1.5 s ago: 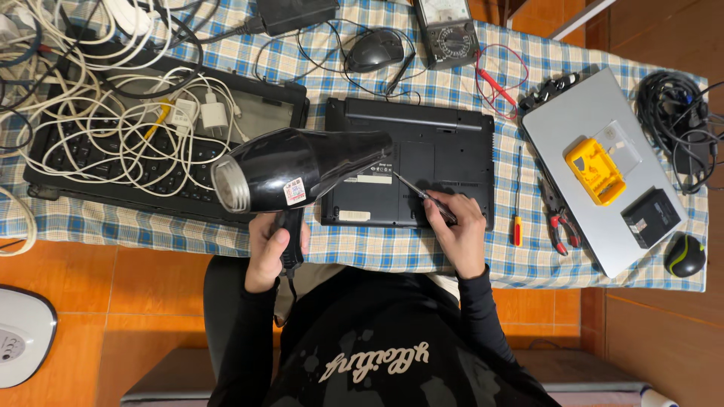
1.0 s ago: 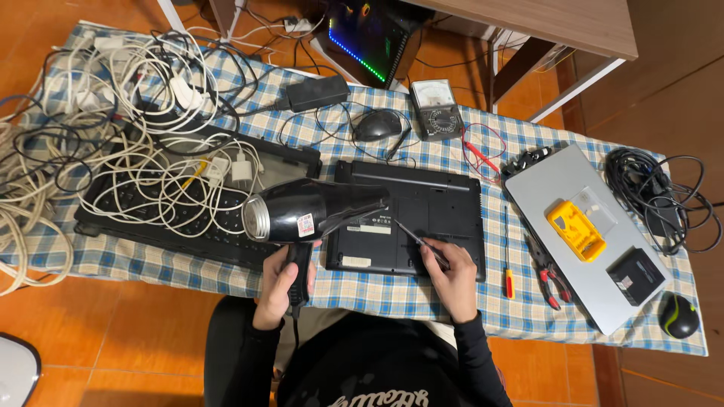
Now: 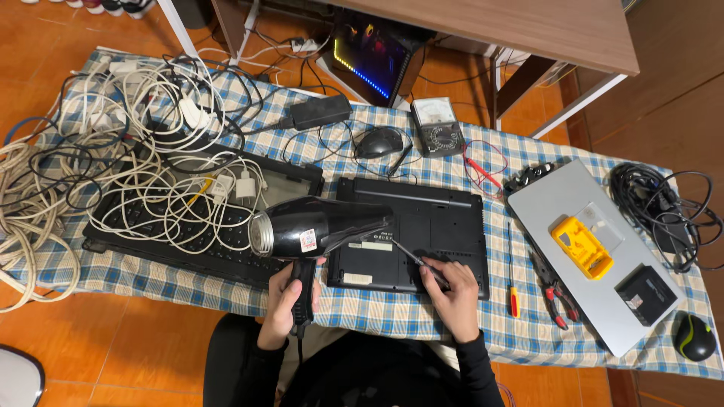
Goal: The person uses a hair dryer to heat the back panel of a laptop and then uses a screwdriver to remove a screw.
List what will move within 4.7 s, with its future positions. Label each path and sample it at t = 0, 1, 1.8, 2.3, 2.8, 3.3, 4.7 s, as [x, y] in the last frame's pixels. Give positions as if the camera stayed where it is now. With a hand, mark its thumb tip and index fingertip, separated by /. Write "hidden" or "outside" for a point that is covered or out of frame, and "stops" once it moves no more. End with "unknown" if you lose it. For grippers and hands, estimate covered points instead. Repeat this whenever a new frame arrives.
black hair dryer: [313, 230] [312, 230] [299, 237] [278, 235] [286, 240] [265, 236] [299, 213]
slim dark metal screwdriver: [421, 263] [418, 265] [408, 276] [391, 277] [389, 276] [441, 233] [435, 212]
left hand: [298, 281]/[323, 259] [301, 277]/[323, 257] [288, 291]/[310, 268] [272, 291]/[297, 263] [275, 294]/[300, 267] [259, 293]/[287, 264] [284, 268]/[308, 247]
right hand: [422, 268]/[425, 261] [420, 271]/[423, 262] [410, 281]/[414, 272] [393, 283]/[396, 273] [391, 284]/[393, 273] [444, 236]/[446, 228] [442, 219]/[441, 208]

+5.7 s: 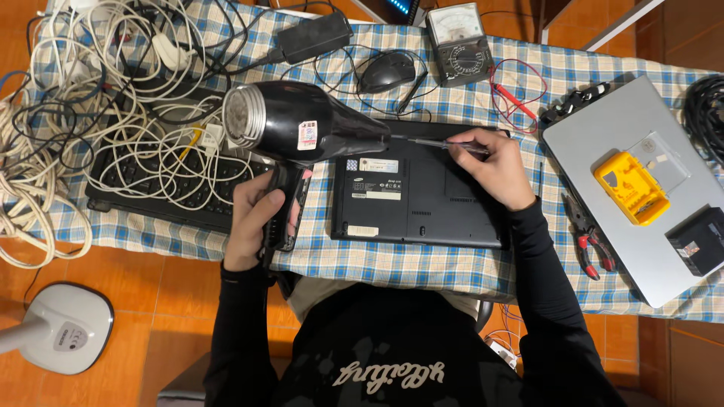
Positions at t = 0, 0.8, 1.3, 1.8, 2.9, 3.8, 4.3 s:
black hair dryer: [300, 128] [291, 139] [293, 139] [283, 139] [281, 140] [288, 144] [282, 145]
slim dark metal screwdriver: [445, 145] [438, 152] [436, 155] [441, 140] [430, 143] [488, 142] [494, 161]
right hand: [453, 151]/[452, 141] [441, 160]/[442, 151] [440, 164]/[441, 154] [443, 147]/[446, 134] [432, 146]/[434, 138] [488, 145]/[491, 134] [501, 166]/[502, 156]

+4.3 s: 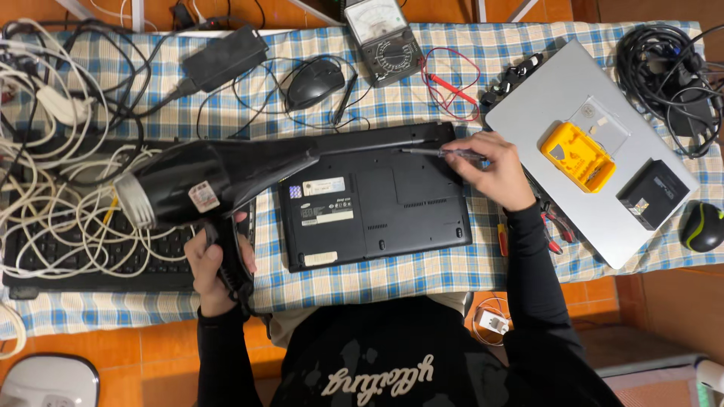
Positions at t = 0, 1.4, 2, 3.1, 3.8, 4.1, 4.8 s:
black hair dryer: [210, 183] [213, 187] [212, 186] [214, 187] [214, 188] [206, 190] [172, 170]
slim dark metal screwdriver: [445, 154] [443, 161] [424, 167] [436, 161] [426, 168] [440, 137] [501, 156]
left hand: [216, 248]/[246, 215] [217, 251]/[245, 221] [215, 250]/[243, 220] [214, 252]/[243, 221] [213, 252]/[244, 219] [210, 255]/[239, 221] [170, 248]/[210, 208]
right hand: [453, 158]/[452, 147] [448, 165]/[447, 155] [430, 174]/[428, 162] [440, 172]/[439, 160] [431, 182]/[430, 169] [448, 147]/[447, 139] [510, 174]/[510, 166]

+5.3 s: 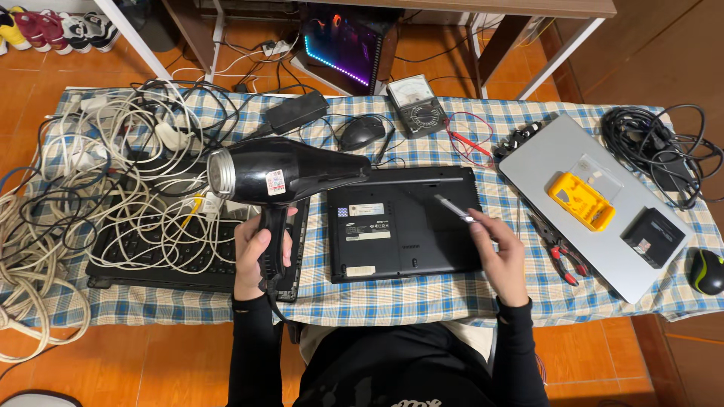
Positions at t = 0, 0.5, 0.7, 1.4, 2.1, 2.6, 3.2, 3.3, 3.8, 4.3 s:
black hair dryer: [278, 175] [261, 188] [252, 191] [268, 195] [271, 198] stops
slim dark metal screwdriver: [462, 215] [404, 217] [395, 220] [402, 253] [399, 254] [399, 253] [399, 256] [400, 255] [434, 235] [436, 239]
left hand: [266, 231]/[293, 210] [255, 246]/[282, 222] [250, 247]/[277, 223] [262, 249]/[288, 228] [265, 252]/[290, 231] stops
right hand: [474, 227]/[472, 212] [409, 224]/[410, 211] [398, 224]/[399, 214] [408, 258]/[406, 249] [404, 259]/[403, 249] [404, 260]/[403, 251] [405, 259]/[404, 251] [404, 259]/[403, 251] [437, 242]/[438, 232] [440, 244]/[440, 235]

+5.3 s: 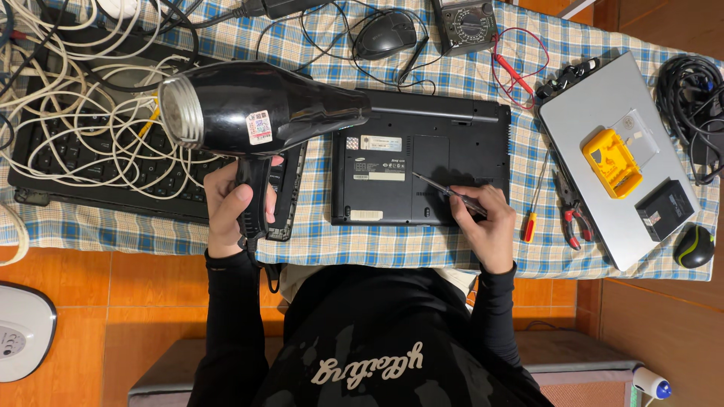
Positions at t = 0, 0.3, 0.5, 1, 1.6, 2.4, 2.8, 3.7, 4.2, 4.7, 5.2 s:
black hair dryer: [255, 113] [255, 114] [255, 115] [256, 114] [254, 113] [253, 110] [242, 107] [246, 104] [227, 98] [223, 92] [215, 89]
slim dark metal screwdriver: [449, 192] [447, 194] [445, 193] [444, 190] [465, 187] [478, 196] [511, 194] [514, 161] [490, 130] [481, 124] [429, 104]
left hand: [246, 189]/[275, 160] [245, 189]/[275, 161] [246, 190]/[276, 161] [247, 190]/[276, 161] [246, 188]/[276, 160] [245, 185]/[274, 158] [238, 183]/[269, 153] [235, 180]/[267, 153] [219, 174]/[252, 141] [217, 173]/[252, 138] [215, 172]/[249, 135]
right hand: [450, 199]/[454, 188] [450, 200]/[453, 189] [447, 199]/[449, 190] [447, 197]/[450, 186] [473, 197]/[474, 187] [481, 204]/[483, 194] [516, 200]/[519, 191] [521, 168]/[525, 161] [500, 140]/[506, 129] [488, 132]/[492, 120] [438, 112]/[440, 102]

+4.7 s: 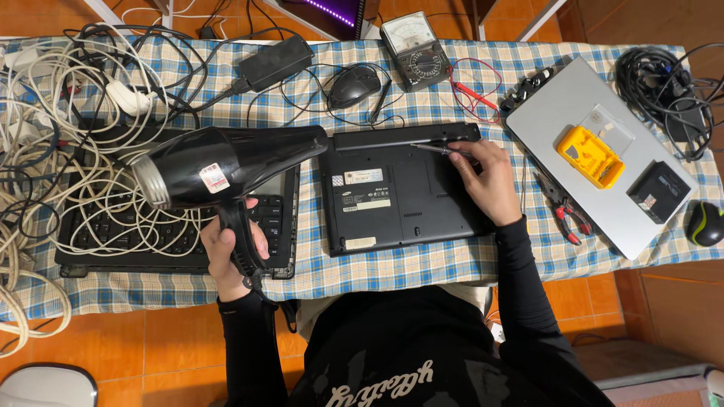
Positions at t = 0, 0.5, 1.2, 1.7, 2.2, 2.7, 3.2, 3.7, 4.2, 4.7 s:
black hair dryer: [224, 170] [218, 169] [222, 171] [221, 170] [219, 169] [218, 170] [209, 166] [207, 187] [360, 198] [417, 199]
slim dark metal screwdriver: [445, 151] [393, 145] [373, 148] [368, 151] [367, 150] [367, 150] [387, 169] [467, 190] [485, 200] [491, 182]
left hand: [225, 234]/[253, 202] [223, 233]/[250, 200] [228, 233]/[253, 202] [229, 233]/[252, 203] [227, 234]/[251, 203] [227, 234]/[251, 203] [217, 233]/[242, 198] [214, 247]/[240, 215] [358, 257]/[363, 232] [416, 253]/[415, 241]
right hand: [452, 157]/[453, 146] [402, 149]/[402, 141] [378, 151]/[380, 143] [374, 155]/[376, 145] [374, 152]/[375, 145] [375, 154]/[376, 146] [396, 178]/[394, 162] [476, 205]/[475, 186] [493, 215]/[494, 198] [494, 200]/[503, 183]

